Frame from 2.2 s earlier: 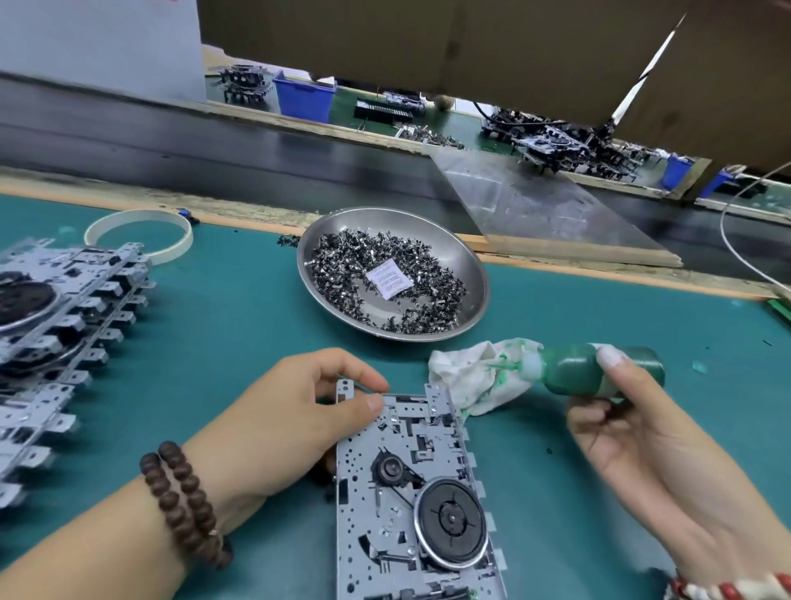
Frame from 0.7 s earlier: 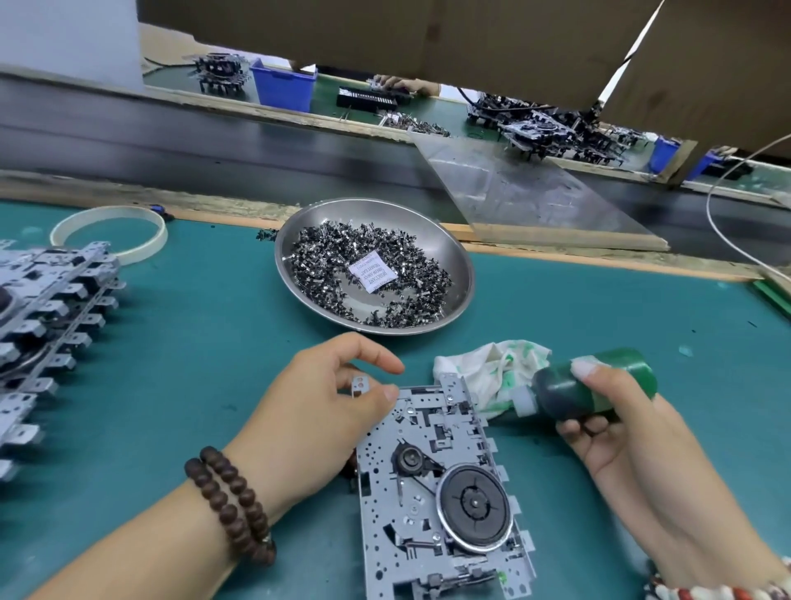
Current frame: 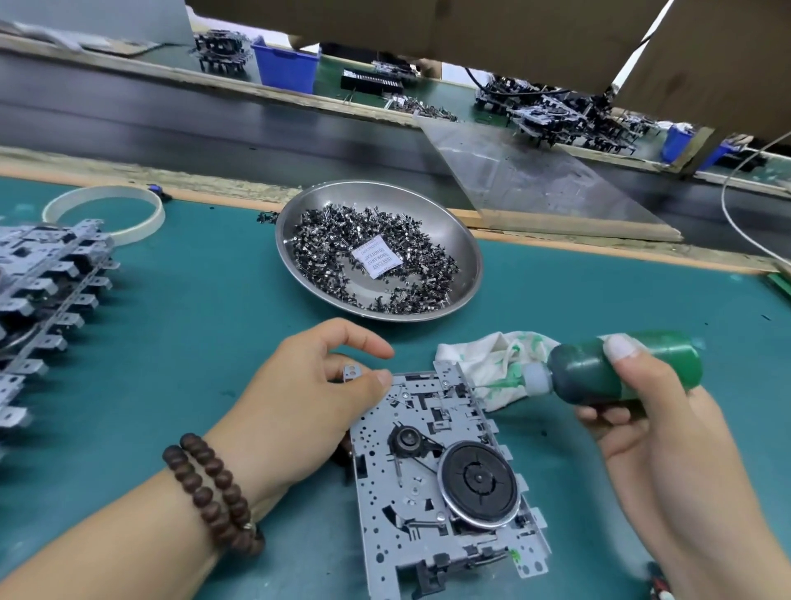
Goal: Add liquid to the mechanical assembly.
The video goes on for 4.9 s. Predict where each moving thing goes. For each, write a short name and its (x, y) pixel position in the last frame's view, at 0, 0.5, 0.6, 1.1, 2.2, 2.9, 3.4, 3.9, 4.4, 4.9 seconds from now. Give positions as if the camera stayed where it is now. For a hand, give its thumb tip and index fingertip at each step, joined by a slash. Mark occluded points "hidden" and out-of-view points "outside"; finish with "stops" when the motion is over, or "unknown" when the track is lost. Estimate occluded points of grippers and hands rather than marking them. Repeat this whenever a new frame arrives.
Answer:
right hand: (622, 356)/(614, 356) (609, 354)/(605, 353) (609, 353)/(606, 354) (600, 358)/(590, 351) (591, 359)/(598, 351) (622, 367)/(585, 346) (623, 364)/(592, 349) (616, 365)/(592, 352) (607, 357)/(591, 346) (611, 359)/(590, 347)

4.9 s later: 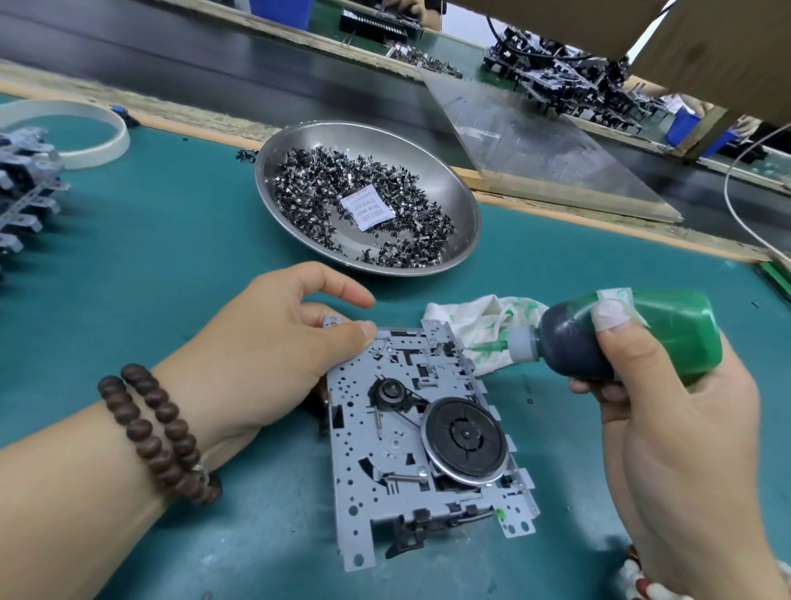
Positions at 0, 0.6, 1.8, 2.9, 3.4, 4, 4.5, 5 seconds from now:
green squeeze bottle with needle tip: (622, 335) (622, 335) (619, 336) (622, 336) (637, 336) (575, 355) (553, 366) (544, 368)
right hand: (625, 317)/(598, 308) (603, 313)/(602, 309) (620, 317)/(596, 311) (618, 314)/(603, 308) (614, 301)/(616, 307) (546, 354)/(563, 350) (495, 370)/(527, 338) (568, 363)/(522, 322)

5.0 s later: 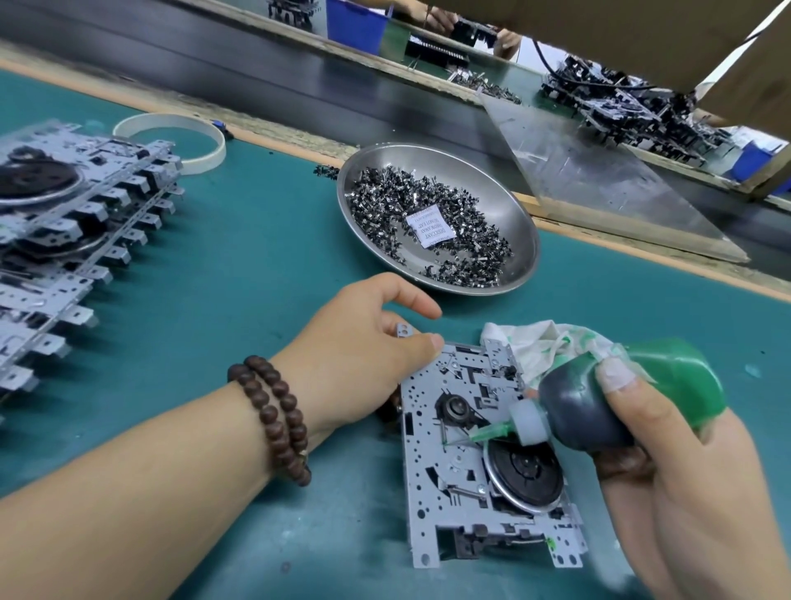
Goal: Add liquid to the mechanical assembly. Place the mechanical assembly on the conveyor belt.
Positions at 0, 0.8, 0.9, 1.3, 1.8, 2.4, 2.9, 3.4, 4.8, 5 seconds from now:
grey metal cassette mechanism with black flywheel: (483, 447) (482, 447) (480, 447) (473, 453) (546, 261) hidden hidden (582, 169) stops
green squeeze bottle with needle tip: (623, 397) (620, 399) (620, 397) (633, 385) (715, 370) hidden hidden hidden (627, 375) (639, 378)
grey metal cassette mechanism with black flywheel: (67, 183) (67, 183) (67, 183) (67, 183) (67, 183) (67, 183) (67, 183) (67, 183) (67, 183) (151, 203)
left hand: (446, 334)/(443, 314) (447, 333)/(442, 313) (446, 334)/(441, 314) (444, 337)/(447, 318) (538, 143)/(563, 122) unknown
right hand: (655, 395)/(597, 351) (573, 390)/(603, 361) (609, 396)/(605, 360) (684, 356)/(648, 357) (748, 364)/outside unknown

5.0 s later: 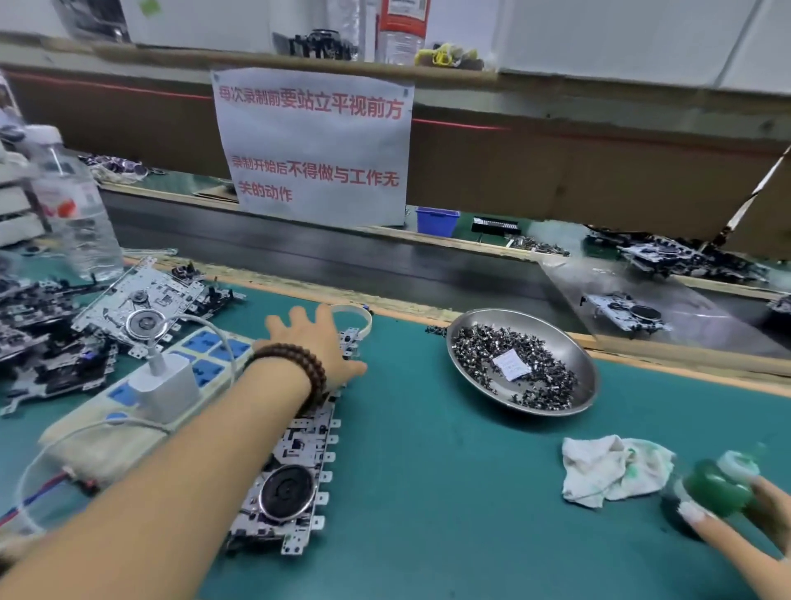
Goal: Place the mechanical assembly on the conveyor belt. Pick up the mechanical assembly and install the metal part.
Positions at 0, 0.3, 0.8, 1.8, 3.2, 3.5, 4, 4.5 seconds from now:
grey metal cassette mechanism with black flywheel: (331, 359) (314, 366) (476, 443) (489, 534) (506, 581) (512, 579) (513, 580) (505, 576)
small metal part: hidden hidden hidden (533, 375) (540, 460) stops
left hand: (363, 361)/(320, 312) (353, 368)/(319, 319) (533, 474)/(507, 368) (511, 476)/(490, 403) (537, 445)/(538, 450) (540, 449)/(540, 455) stops

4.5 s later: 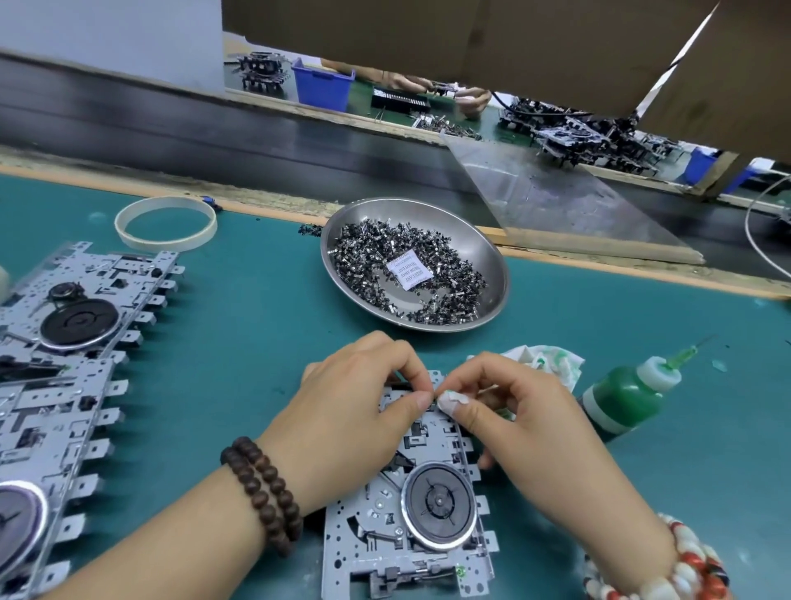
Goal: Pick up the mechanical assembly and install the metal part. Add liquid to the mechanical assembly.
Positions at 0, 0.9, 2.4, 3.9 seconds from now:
green squeeze bottle with needle tip: (624, 400) (624, 400) (620, 396) (620, 365)
grey metal cassette mechanism with black flywheel: (405, 490) (411, 485) (401, 476) (429, 477)
small metal part: (435, 400) (440, 399) (443, 404) (465, 406)
left hand: (436, 382)/(433, 392) (438, 389)/(441, 396) (350, 412)/(349, 394) (385, 369)/(415, 357)
right hand: (432, 396)/(435, 405) (435, 405)/(435, 388) (573, 427)/(602, 406) (613, 389)/(577, 341)

